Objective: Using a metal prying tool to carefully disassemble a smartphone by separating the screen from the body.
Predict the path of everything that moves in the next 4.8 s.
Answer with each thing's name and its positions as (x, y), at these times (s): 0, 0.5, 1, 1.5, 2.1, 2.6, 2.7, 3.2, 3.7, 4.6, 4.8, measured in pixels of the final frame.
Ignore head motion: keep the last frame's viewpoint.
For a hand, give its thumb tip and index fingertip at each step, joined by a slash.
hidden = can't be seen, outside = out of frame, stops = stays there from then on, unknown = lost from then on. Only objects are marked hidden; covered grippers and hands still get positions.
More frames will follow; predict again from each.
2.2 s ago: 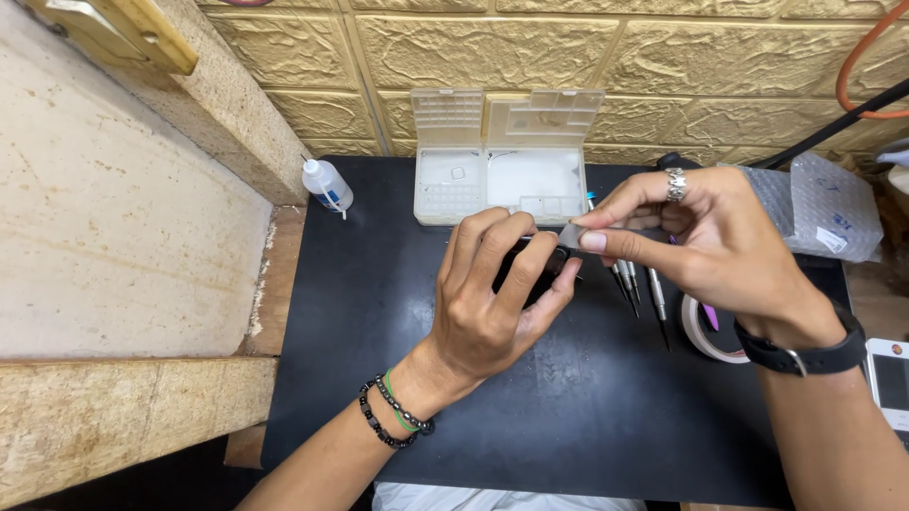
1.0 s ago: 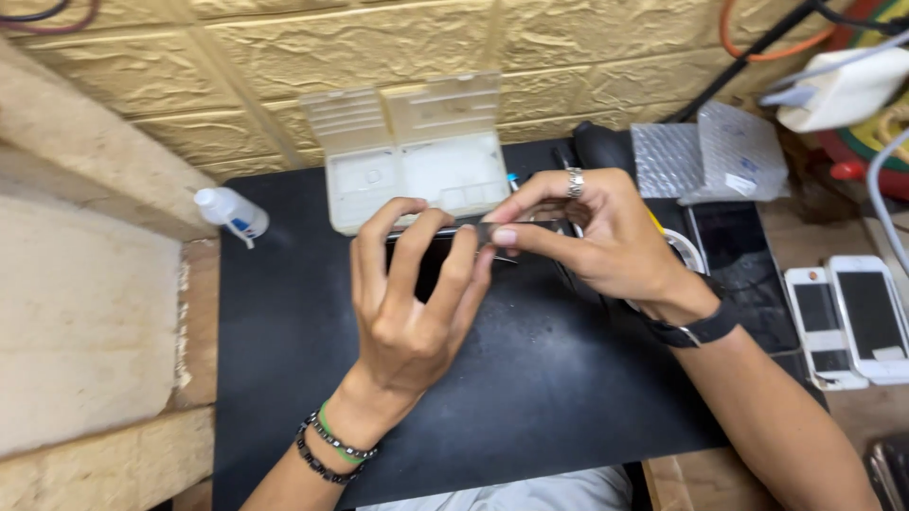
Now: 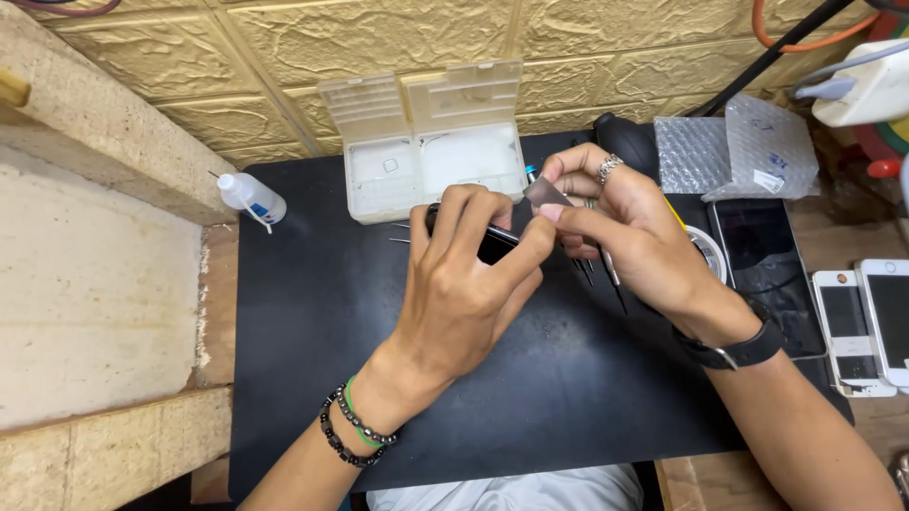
black smartphone: (486, 248) (518, 256) (482, 282) (468, 291) (475, 289) (476, 286) (473, 286) stops
flat metal prying tool: (554, 203) (608, 221) (585, 248) (520, 256) (518, 252) (519, 252) (516, 245) (524, 237) (517, 243) (529, 255) (518, 248)
left hand: (525, 246)/(542, 226) (545, 264)/(569, 262) (529, 260)/(532, 266) (498, 262)/(526, 279) (498, 259)/(522, 270) (497, 258)/(519, 272) (494, 253)/(520, 267) (490, 251)/(509, 265) (490, 253)/(515, 264) (496, 256)/(513, 265) (508, 253)/(509, 261)
right hand: (546, 210)/(546, 183) (608, 233)/(596, 227) (565, 249)/(555, 230) (527, 264)/(503, 236) (521, 265)/(502, 236) (516, 257)/(493, 246) (498, 256)/(489, 245) (505, 239)/(493, 232) (507, 244)/(491, 233) (495, 253)/(473, 242) (486, 257)/(467, 249)

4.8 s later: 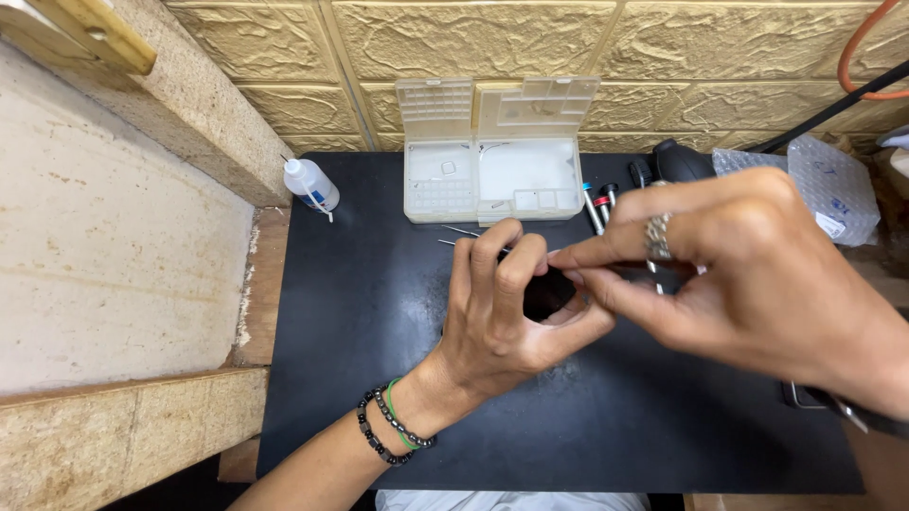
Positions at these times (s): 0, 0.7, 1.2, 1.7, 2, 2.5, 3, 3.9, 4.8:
black smartphone: (540, 295) (538, 295) (529, 297) (528, 285) (521, 281) (513, 279) (514, 285) (529, 303) (528, 314)
flat metal prying tool: (611, 267) (604, 264) (586, 236) (636, 209) (634, 275) (627, 286) (616, 265) (624, 258) (601, 259)
left hand: (582, 270)/(589, 279) (590, 266)/(563, 266) (543, 264)/(585, 285) (565, 260)/(580, 265) (564, 262)/(572, 258) (560, 255)/(556, 255) (576, 300)/(521, 217) (522, 223)/(587, 278) (534, 243)/(588, 299)
right hand: (575, 272)/(555, 262) (565, 265)/(561, 255) (547, 259)/(538, 254) (631, 218)/(635, 208) (601, 271)/(607, 268) (590, 278)/(594, 268) (591, 257)/(590, 252) (587, 258)/(592, 251) (572, 274)/(566, 257)

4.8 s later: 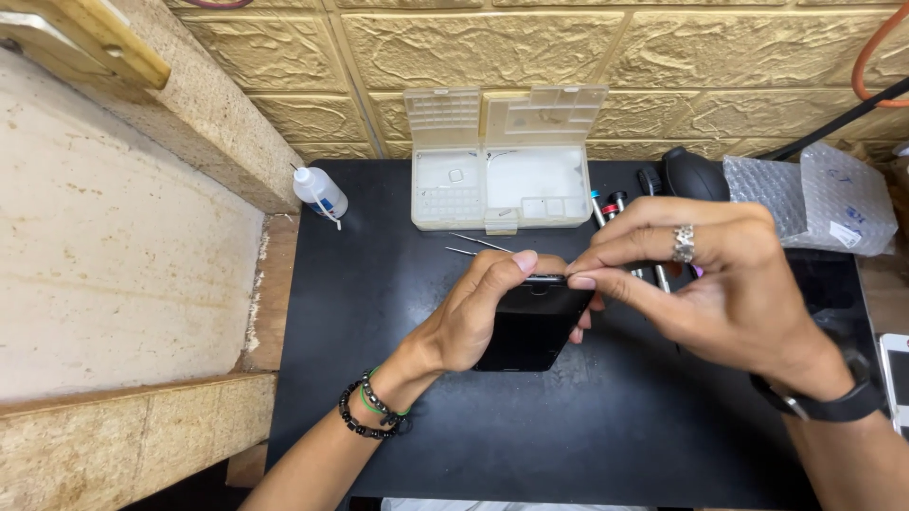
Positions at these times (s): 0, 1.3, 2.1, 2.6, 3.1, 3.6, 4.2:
flat metal prying tool: (604, 270) (645, 270) (634, 277) (595, 288) stops
left hand: (536, 254)/(592, 309) (528, 263)/(599, 280) (530, 266)/(579, 275) (527, 269)/(576, 283) (525, 275)/(572, 299) stops
right hand: (574, 285)/(568, 268) (611, 264)/(614, 265) (598, 276)/(601, 264) (583, 278)/(579, 272) (607, 285)/(581, 286) (629, 292)/(595, 286) (599, 293)/(588, 286)

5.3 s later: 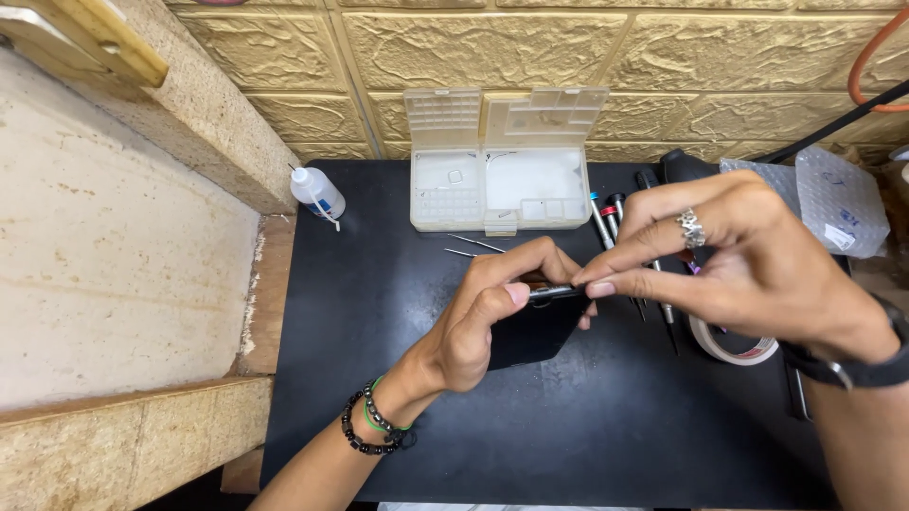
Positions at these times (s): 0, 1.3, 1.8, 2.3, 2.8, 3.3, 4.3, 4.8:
flat metal prying tool: (596, 282) (582, 299) (589, 296) (577, 293) (578, 292) (574, 296) (609, 284) (600, 291)
left hand: (526, 285)/(565, 311) (542, 303)/(556, 324) (525, 284)/(562, 306) (524, 281)/(561, 308) (523, 284)/(567, 307) stops
right hand: (599, 293)/(578, 279) (583, 311)/(564, 296) (591, 282)/(581, 290) (598, 279)/(579, 286) (601, 277)/(578, 285) (605, 285)/(567, 288) (600, 285)/(581, 270) (597, 285)/(585, 275)

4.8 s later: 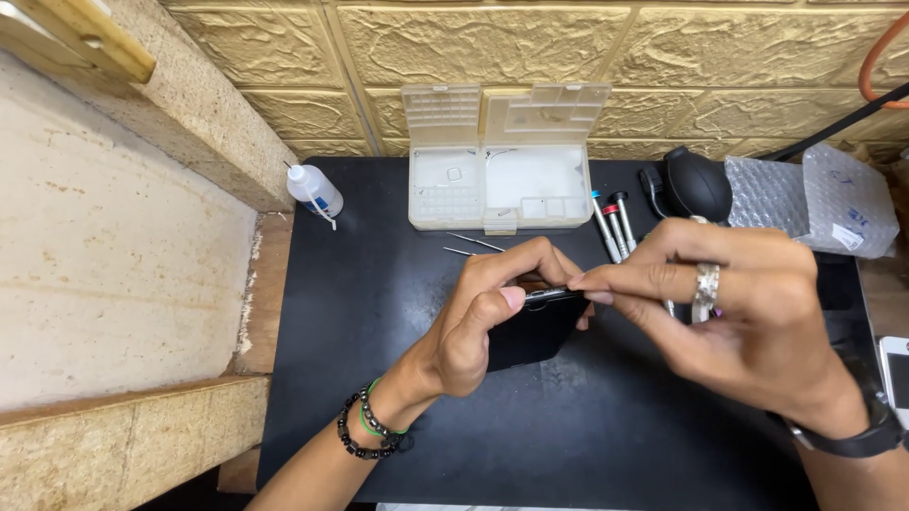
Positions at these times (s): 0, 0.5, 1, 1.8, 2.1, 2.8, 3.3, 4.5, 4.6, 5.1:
black smartphone: (530, 329) (518, 308) (519, 299) (522, 297) (521, 296) (522, 294) stops
flat metal prying tool: (599, 292) (616, 268) (586, 282) (580, 281) (581, 286) (607, 304) (577, 296) (573, 302) (587, 305) (598, 333)
left hand: (520, 291)/(570, 309) (498, 252)/(538, 272) (488, 238)/(533, 263) (490, 234)/(538, 263) (491, 234)/(542, 256) (487, 231)/(557, 241) (488, 231)/(556, 242) (490, 226)/(558, 232) stops
right hand: (597, 286)/(584, 276) (613, 259)/(614, 261) (581, 281)/(585, 276) (575, 286)/(585, 282) (577, 296)/(583, 280) (582, 291)/(591, 288) (577, 298)/(572, 290) (573, 305)/(568, 297) (571, 306)/(581, 302) (573, 319)/(579, 322)

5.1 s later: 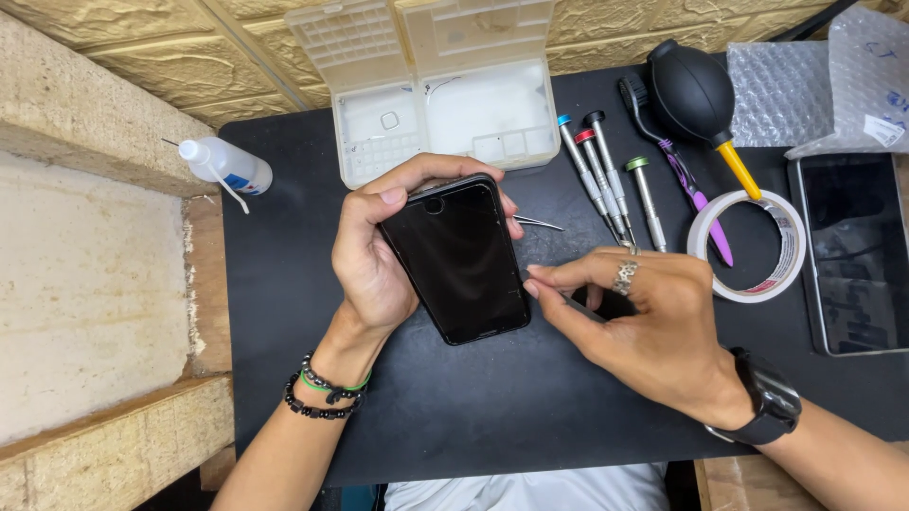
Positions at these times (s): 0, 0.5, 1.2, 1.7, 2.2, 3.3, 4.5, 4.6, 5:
flat metal prying tool: (565, 297) (552, 271) (564, 287) (567, 311) (567, 309) (567, 315) (569, 322) (570, 314) (560, 301)
left hand: (399, 190)/(493, 181) (402, 191)/(494, 178) (399, 189)/(488, 178) (391, 185)/(482, 172) (389, 185)/(479, 173) (388, 187)/(477, 172) (392, 194)/(496, 173) (394, 194)/(496, 173) (382, 192)/(478, 173)
right hand: (535, 283)/(542, 286) (531, 275)/(526, 267) (530, 288)/(524, 277) (538, 303)/(538, 294) (537, 300)/(540, 291) (535, 309)/(534, 301) (549, 316)/(543, 318) (548, 309)/(548, 318) (544, 303)/(551, 318)

